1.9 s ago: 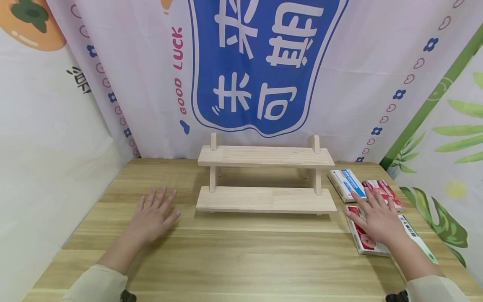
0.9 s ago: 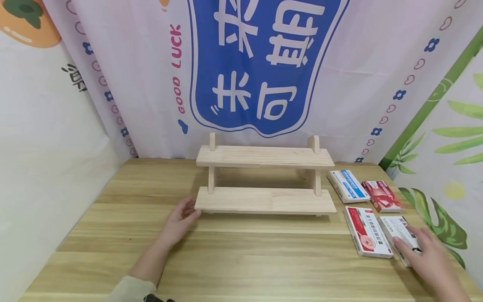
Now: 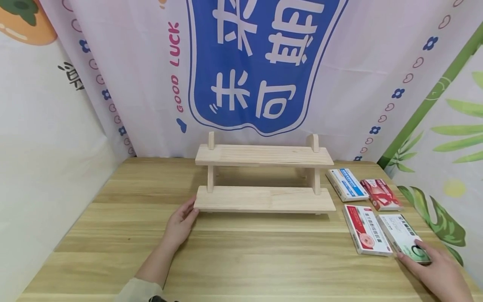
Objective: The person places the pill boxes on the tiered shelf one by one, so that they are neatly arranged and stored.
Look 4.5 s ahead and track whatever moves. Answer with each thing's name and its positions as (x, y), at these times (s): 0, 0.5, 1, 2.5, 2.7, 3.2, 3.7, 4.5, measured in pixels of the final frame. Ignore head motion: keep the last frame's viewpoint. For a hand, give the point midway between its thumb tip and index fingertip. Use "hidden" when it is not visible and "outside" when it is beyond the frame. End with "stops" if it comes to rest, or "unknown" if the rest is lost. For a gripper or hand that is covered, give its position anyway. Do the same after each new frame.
white and green pill box: (402, 237) (400, 220) (381, 196) (288, 158) (277, 157) (252, 157) (242, 158) (240, 154)
right hand: (403, 247) (402, 228) (381, 205) (288, 167) (277, 165) (252, 164) (242, 163) (246, 158)

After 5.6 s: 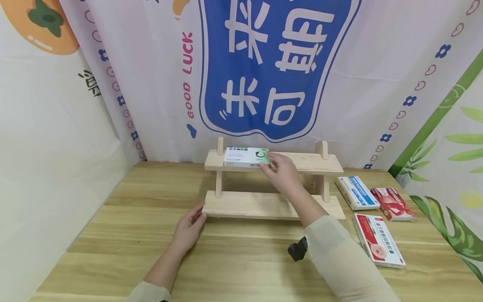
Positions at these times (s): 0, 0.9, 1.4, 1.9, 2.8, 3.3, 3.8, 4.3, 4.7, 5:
white pill box with red stripe: (379, 240) (379, 240) (379, 240) (379, 240) (377, 237) (376, 238) (380, 230) (378, 212) (372, 192) (361, 180)
right hand: (257, 158) (308, 181) (344, 199) (370, 217) (371, 241) (370, 243) (374, 235) (371, 218) (366, 199) (355, 187)

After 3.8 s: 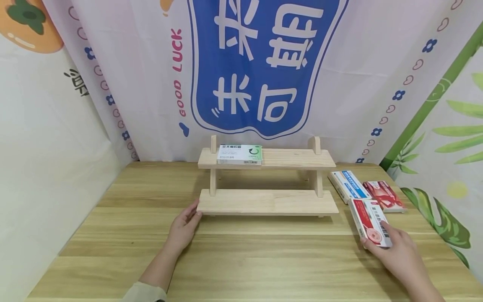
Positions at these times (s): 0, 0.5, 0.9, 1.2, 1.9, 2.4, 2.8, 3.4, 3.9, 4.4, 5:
white pill box with red stripe: (371, 222) (369, 205) (363, 185) (352, 173) (302, 160) (290, 160) (291, 158) (290, 155) stops
right hand: (366, 229) (364, 211) (358, 193) (347, 182) (299, 168) (289, 168) (295, 164) (301, 160) (304, 155) (307, 155) (336, 169)

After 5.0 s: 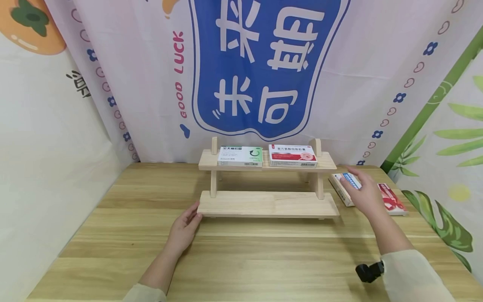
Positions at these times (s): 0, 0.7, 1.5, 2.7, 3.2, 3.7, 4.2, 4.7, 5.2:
white and blue pill box: (349, 186) (351, 188) (349, 188) (354, 188) (365, 184) (367, 178) (345, 174) (301, 179) (266, 192)
right hand: (337, 171) (350, 190) (349, 197) (354, 197) (366, 195) (373, 192) (351, 188) (310, 191) (275, 203)

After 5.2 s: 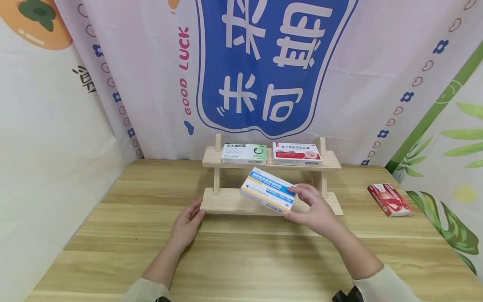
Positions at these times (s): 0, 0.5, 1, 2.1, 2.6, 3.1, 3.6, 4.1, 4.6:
white and blue pill box: (269, 190) (250, 201) (242, 203) (241, 199) stops
right hand: (278, 201) (259, 208) (251, 210) (253, 203) (266, 200) (307, 196) (352, 194) (385, 199) (390, 204)

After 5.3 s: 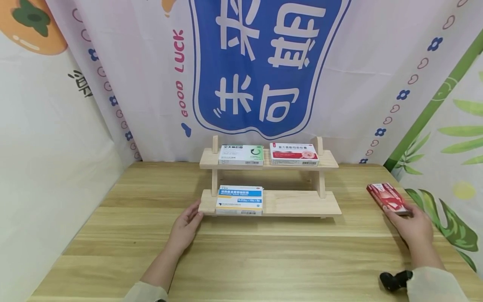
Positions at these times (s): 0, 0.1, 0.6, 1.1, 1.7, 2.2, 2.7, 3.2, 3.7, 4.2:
red pill box: (388, 199) (387, 197) (384, 192) (379, 184) (351, 181) (320, 189) (296, 200) (289, 206) stops
right hand: (390, 205) (391, 204) (390, 200) (385, 194) (359, 192) (329, 197) (304, 206) (297, 212) (302, 208) (302, 206)

